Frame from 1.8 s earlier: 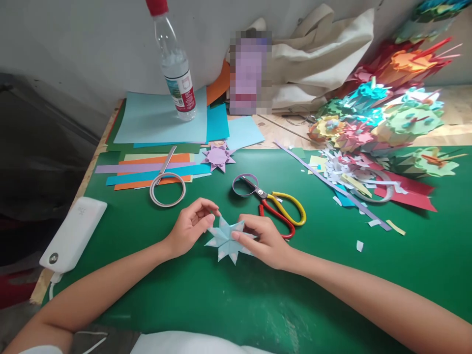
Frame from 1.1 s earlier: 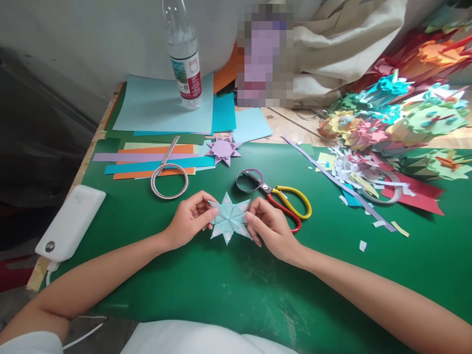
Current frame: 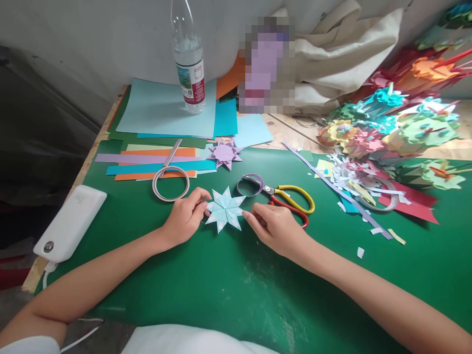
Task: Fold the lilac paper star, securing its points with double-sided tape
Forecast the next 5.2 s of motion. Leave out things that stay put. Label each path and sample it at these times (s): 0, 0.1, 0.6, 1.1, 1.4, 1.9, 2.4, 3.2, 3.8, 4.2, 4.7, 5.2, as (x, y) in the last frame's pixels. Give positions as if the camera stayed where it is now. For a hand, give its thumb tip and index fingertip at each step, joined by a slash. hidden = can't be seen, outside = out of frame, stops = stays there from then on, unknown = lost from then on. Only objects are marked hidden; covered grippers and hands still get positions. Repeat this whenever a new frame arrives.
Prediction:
light blue paper star: (225, 210) (226, 211) (230, 214) (222, 195) (225, 187) stops
lilac paper star: (224, 153) (224, 153) (224, 153) (236, 133) (231, 243) (224, 234) stops
roll of double-sided tape: (170, 184) (170, 184) (170, 184) (170, 184) (170, 184) (170, 182) (183, 181) (204, 211) (211, 219) (214, 219) (208, 216) (187, 195)
red and yellow scissors: (281, 198) (281, 198) (281, 198) (281, 198) (281, 198) (281, 198) (279, 199) (262, 241) (252, 239) (249, 241) (262, 233) (284, 200)
lilac paper ring: (250, 186) (250, 186) (256, 194) (237, 177) stops
small piece of white tape: hidden hidden hidden hidden hidden hidden hidden hidden hidden hidden (210, 238) (200, 204)
left hand: (206, 203)/(210, 201) (208, 203)/(209, 202) (208, 204)/(211, 201) (200, 194)/(203, 197) (205, 194)/(209, 190) (185, 197)/(178, 196) (184, 195)/(183, 199) (211, 237)/(212, 219) (210, 247)/(220, 254) (208, 244)/(217, 257) (206, 243)/(213, 247) (198, 209)/(201, 211)
right hand: (244, 213)/(262, 225) (252, 203)/(267, 216) (220, 155)/(232, 137) (245, 136)/(239, 115) (233, 276)/(229, 282) (250, 251)/(244, 239) (291, 209)/(291, 201) (263, 240)/(269, 237) (245, 240)/(261, 232) (246, 239)/(260, 234) (256, 234)/(273, 236) (281, 208)/(294, 202)

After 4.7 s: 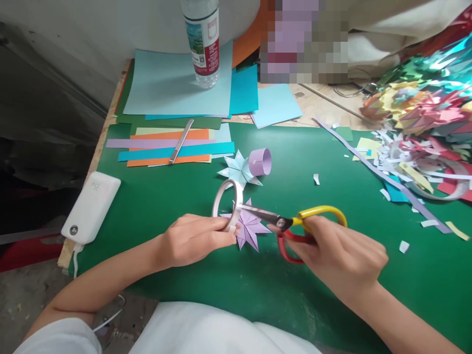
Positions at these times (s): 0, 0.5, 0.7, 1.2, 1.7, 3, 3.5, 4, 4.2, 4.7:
lilac paper star: (246, 225) (246, 225) (246, 225) (245, 224) (254, 229) (250, 239) (249, 239) (249, 241) stops
roll of double-sided tape: (227, 205) (202, 182) stops
red and yellow scissors: (291, 225) (313, 187) (309, 188) (317, 191) stops
small piece of white tape: (232, 229) (218, 191) (221, 203) (234, 216) (240, 230) hidden hidden hidden hidden hidden
left hand: (227, 234)/(235, 238) (215, 197)/(219, 199) (222, 206)/(226, 210) (233, 215)/(234, 216) (235, 230)/(239, 232) (238, 223)/(238, 225) (238, 225)/(236, 225) (241, 233)/(234, 208) (239, 229)/(231, 228) (234, 219)/(229, 209)
right hand: (282, 225)/(302, 227) (309, 196)/(325, 189) (307, 195)/(321, 188) (248, 221)/(260, 206) (245, 225)/(254, 218) (238, 229)/(238, 229) (242, 231)/(240, 231) (241, 235)/(239, 236) (238, 235)/(237, 234) (244, 226)/(243, 229)

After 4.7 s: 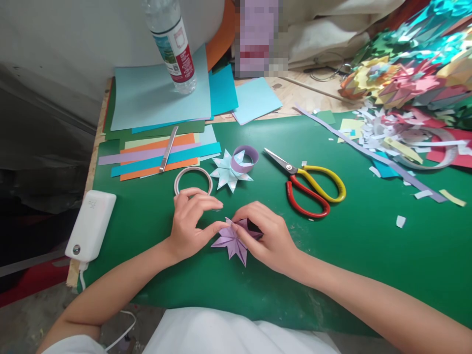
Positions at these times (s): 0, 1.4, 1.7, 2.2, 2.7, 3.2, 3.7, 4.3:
roll of double-sided tape: (193, 185) (204, 183) (204, 187) (217, 201) (208, 195) (181, 179) stops
red and yellow scissors: (302, 180) (290, 189) (274, 208) (262, 219) (273, 207) (299, 172) (295, 172) (301, 174)
small piece of white tape: hidden hidden hidden hidden hidden hidden (219, 205) (220, 220)
left hand: (226, 218)/(220, 208) (206, 207)/(207, 185) (209, 213)/(213, 194) (214, 231)/(227, 233) (209, 225)/(215, 237) (193, 192)/(203, 184) (218, 226)/(225, 215) (218, 225)/(223, 227)
right hand: (236, 224)/(235, 226) (278, 195)/(296, 183) (260, 213)/(278, 197) (251, 220)/(266, 208) (266, 205)/(288, 212) (296, 177)/(314, 169) (295, 176)/(305, 169) (234, 229)/(239, 232)

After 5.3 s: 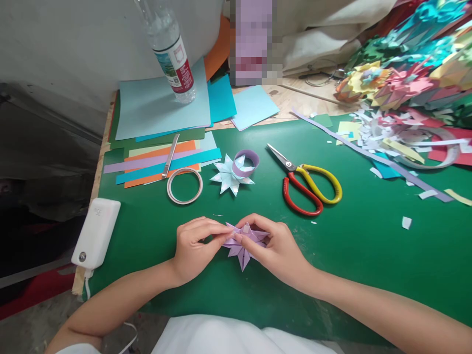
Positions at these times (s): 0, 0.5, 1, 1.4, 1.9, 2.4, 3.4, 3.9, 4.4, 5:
lilac paper star: (245, 243) (247, 244) (247, 245) (246, 247) (241, 251) (249, 231) stops
roll of double-sided tape: (184, 186) (184, 186) (184, 186) (184, 186) (184, 186) (185, 185) (199, 196) (210, 212) (217, 214) (213, 211)
red and yellow scissors: (300, 177) (300, 177) (300, 177) (300, 177) (300, 177) (300, 177) (307, 175) (277, 216) (261, 225) (260, 226)
left hand: (231, 231)/(235, 233) (231, 233)/(237, 236) (230, 232)/(234, 231) (233, 236)/(230, 234) (229, 231)/(223, 224) (194, 198)/(191, 198) (208, 217)/(207, 200) (219, 239)/(219, 217) (222, 245)/(233, 242) (218, 237)/(228, 246)
right hand: (235, 234)/(236, 234) (238, 234)/(240, 239) (238, 233)/(240, 239) (237, 238)/(237, 242) (237, 237)/(237, 243) (246, 214)/(252, 209) (300, 179)/(319, 173) (264, 219)/(282, 203) (260, 220)/(266, 216) (260, 221)/(280, 229)

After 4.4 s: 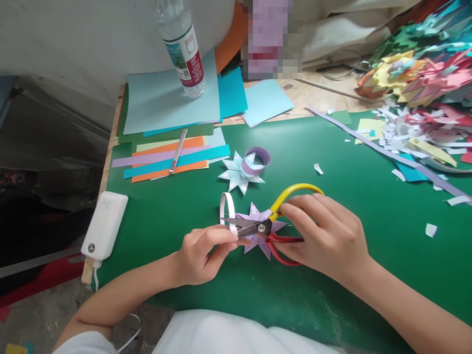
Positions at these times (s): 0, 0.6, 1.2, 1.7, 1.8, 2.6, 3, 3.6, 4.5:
lilac paper star: (259, 230) (259, 230) (259, 230) (259, 230) (259, 230) (257, 236) (261, 238) (265, 240) (260, 242)
roll of double-sided tape: (228, 213) (223, 210) (207, 193) (192, 176) stops
red and yellow scissors: (271, 226) (271, 228) (310, 186) (309, 177) (308, 177) (316, 180) stops
small piece of white tape: hidden hidden hidden hidden hidden (233, 202) (234, 210) (233, 224) (245, 229)
left hand: (231, 244)/(244, 243) (227, 237)/(237, 246) (218, 217)/(228, 217) (201, 194)/(210, 189) (202, 194)/(210, 189) (235, 219)/(237, 207) (238, 223)/(236, 218) (233, 227)/(235, 233) (243, 228)/(243, 228)
right hand: (270, 221)/(278, 217) (271, 222)/(293, 231) (296, 185)/(326, 184) (305, 182)/(323, 173) (305, 181)/(322, 172) (255, 220)/(266, 214) (252, 232)/(256, 223) (250, 227)/(254, 226) (248, 227)/(249, 228)

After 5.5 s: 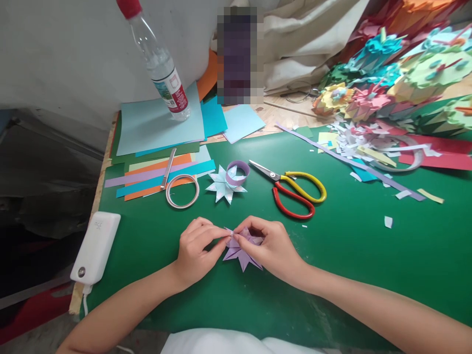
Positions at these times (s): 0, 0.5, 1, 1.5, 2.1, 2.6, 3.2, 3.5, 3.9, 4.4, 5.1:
roll of double-sided tape: (182, 191) (182, 191) (182, 191) (182, 191) (182, 191) (182, 191) (183, 188) (178, 186) (182, 194) (198, 203) (211, 217)
red and yellow scissors: (286, 187) (286, 187) (286, 187) (286, 187) (286, 187) (286, 187) (286, 187) (283, 182) (285, 180) (271, 224) (253, 230)
left hand: (228, 235)/(230, 235) (227, 234)/(228, 235) (226, 236)/(223, 233) (221, 231)/(220, 225) (225, 235)/(222, 228) (201, 213)/(202, 204) (186, 202)/(188, 205) (186, 206)/(184, 203) (194, 216)/(183, 202) (206, 230)/(200, 214) (215, 242)/(221, 246)
right hand: (236, 234)/(236, 238) (237, 236)/(236, 239) (234, 241)/(233, 244) (234, 232)/(236, 237) (237, 230)/(241, 234) (244, 220)/(243, 227) (260, 208)/(254, 203) (284, 191)/(286, 177) (295, 190)/(289, 175) (269, 213)/(280, 212) (257, 218)/(260, 216)

